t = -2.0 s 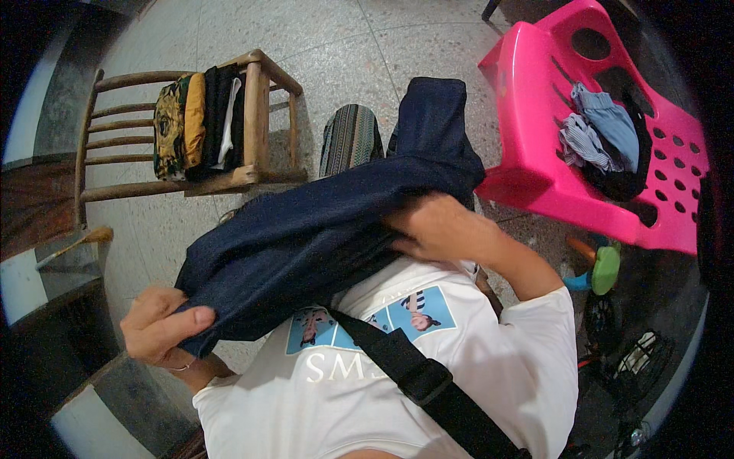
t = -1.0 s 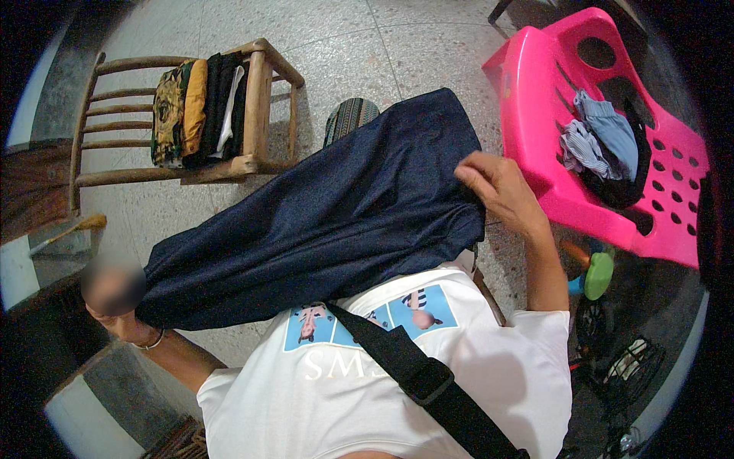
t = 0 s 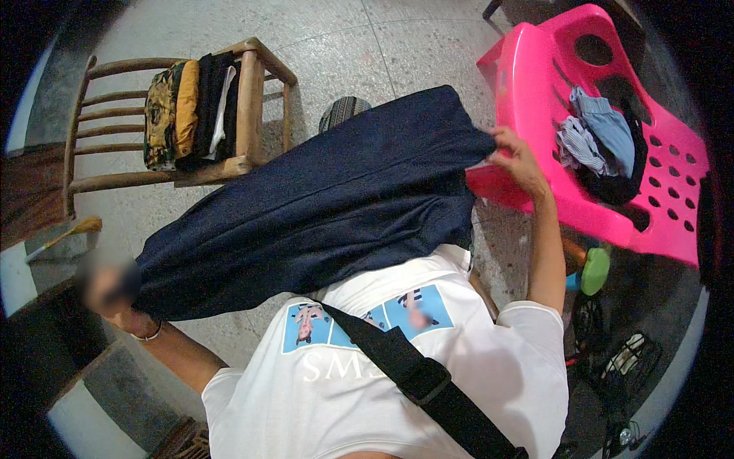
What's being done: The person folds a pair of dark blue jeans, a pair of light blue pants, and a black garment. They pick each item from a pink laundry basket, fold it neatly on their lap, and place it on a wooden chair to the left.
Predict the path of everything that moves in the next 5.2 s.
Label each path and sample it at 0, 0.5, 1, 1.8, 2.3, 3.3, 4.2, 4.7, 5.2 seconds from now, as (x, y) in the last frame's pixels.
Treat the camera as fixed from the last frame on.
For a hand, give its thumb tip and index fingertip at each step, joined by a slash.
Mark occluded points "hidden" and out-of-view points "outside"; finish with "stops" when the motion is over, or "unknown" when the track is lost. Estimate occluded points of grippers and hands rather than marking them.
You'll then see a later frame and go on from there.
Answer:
dark blue jeans: (321, 212) (321, 208) (279, 111) (329, 189) (323, 210) (330, 177) (348, 183) (330, 163) (325, 183)
left hand: (105, 300)/(107, 279) (120, 302)/(111, 277) (108, 302)/(100, 284) (124, 283)/(119, 261) (119, 248)/(118, 229) (115, 244)/(116, 224) (112, 232)/(114, 214) (105, 230)/(108, 211) (106, 235)/(108, 217)
right hand: (491, 158)/(487, 144) (475, 138)/(468, 129) (560, 19)/(555, 3) (484, 218)/(487, 196) (508, 194)/(510, 176) (484, 190)/(480, 194) (557, 229)/(556, 218) (479, 178)/(467, 164) (495, 146)/(493, 136)

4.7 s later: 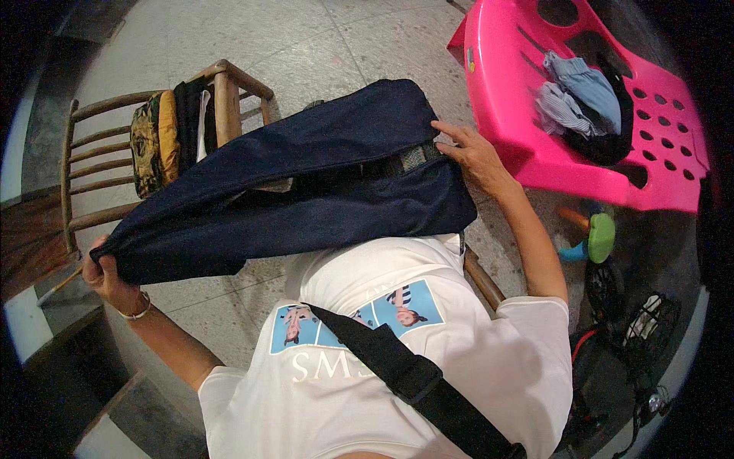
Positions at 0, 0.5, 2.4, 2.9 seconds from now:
dark blue jeans: (304, 166) (292, 185) (477, 70) (585, 91)
left hand: (103, 256)/(104, 239) (105, 261)/(105, 245) (237, 124)/(241, 100) unknown
right hand: (458, 157)/(442, 145) (468, 122)/(463, 113) unknown

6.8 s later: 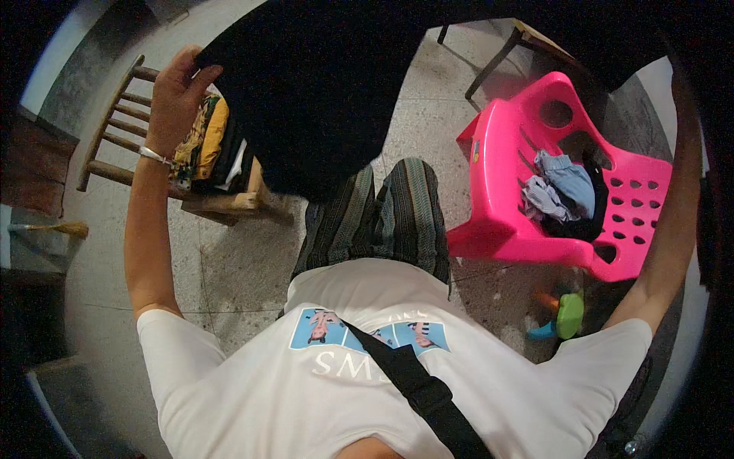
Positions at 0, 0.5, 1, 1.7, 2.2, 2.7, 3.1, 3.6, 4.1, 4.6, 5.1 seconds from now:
dark blue jeans: (333, 69) (401, 97) (378, 163) (391, 203) (375, 217) (362, 217) (361, 212) (348, 175) (434, 49) (477, 57) (523, 160)
left hand: (218, 67)/(218, 61) (164, 125)/(166, 113) (111, 179)/(108, 157) (298, 134)/(299, 124) (298, 145)/(301, 138) (308, 147)/(310, 140) (320, 154)/(313, 136) (300, 84)/(299, 89) outside outside (611, 130)/(609, 106)

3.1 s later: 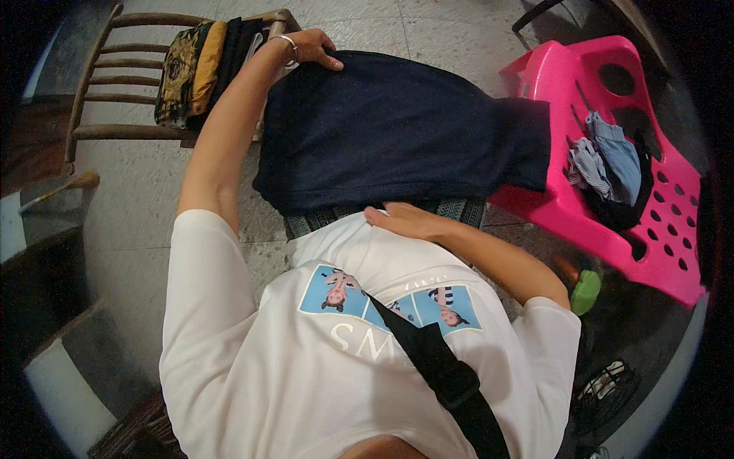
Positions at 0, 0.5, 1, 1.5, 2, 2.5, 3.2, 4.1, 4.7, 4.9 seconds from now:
dark blue jeans: (388, 135) (374, 95) outside outside (588, 115) (447, 136) (376, 151) (382, 132) (393, 133) (390, 124)
left hand: (341, 70)/(333, 52) outside/(313, 1) unknown
right hand: (365, 208)/(383, 218) (384, 131)/(395, 143) unknown

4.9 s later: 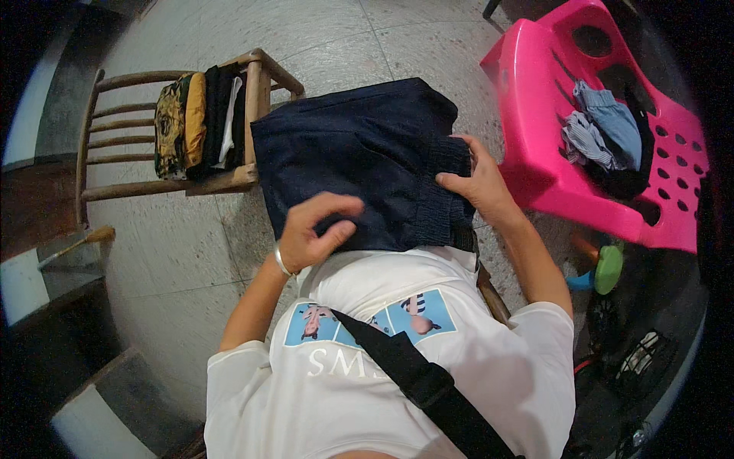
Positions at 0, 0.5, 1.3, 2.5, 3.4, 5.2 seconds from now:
dark blue jeans: (361, 163) (363, 158) (344, 166) (395, 139) (366, 151) (319, 35)
left hand: (348, 225)/(353, 203) (321, 210)/(318, 194) (259, 189)/(243, 172) (456, 126)/(421, 91) (361, 156)/(369, 132) (275, 40)/(271, 16)
right hand: (438, 175)/(448, 139) (456, 118)/(468, 90) (424, 146)/(425, 109) (478, 133)/(487, 94) (387, 147)/(403, 99) (418, 8)/outside

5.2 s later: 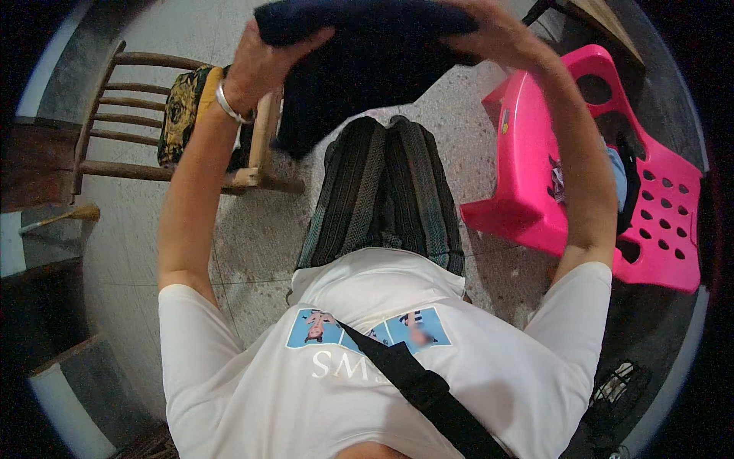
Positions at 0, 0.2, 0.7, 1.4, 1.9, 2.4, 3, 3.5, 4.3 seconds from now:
dark blue jeans: (361, 57) (382, 71) (382, 185) (386, 185) (390, 169) (392, 171) (398, 168) (373, 155) (193, 103)
left hand: (321, 53)/(323, 29) (322, 91)/(338, 63) (319, 229)/(350, 224) (335, 194)/(363, 184) (341, 175)/(346, 178) (338, 172)/(319, 143) (338, 158)/(345, 159) (311, 159)/(320, 143) (166, 134)/(174, 134)
right hand: (453, 50)/(437, 22) (503, 96)/(472, 52) (423, 255)/(402, 217) (450, 210)/(422, 188) (449, 176)/(456, 154) (464, 183)/(481, 151) (446, 172)/(445, 164) (421, 139)/(426, 130) (394, 123)/(396, 104)

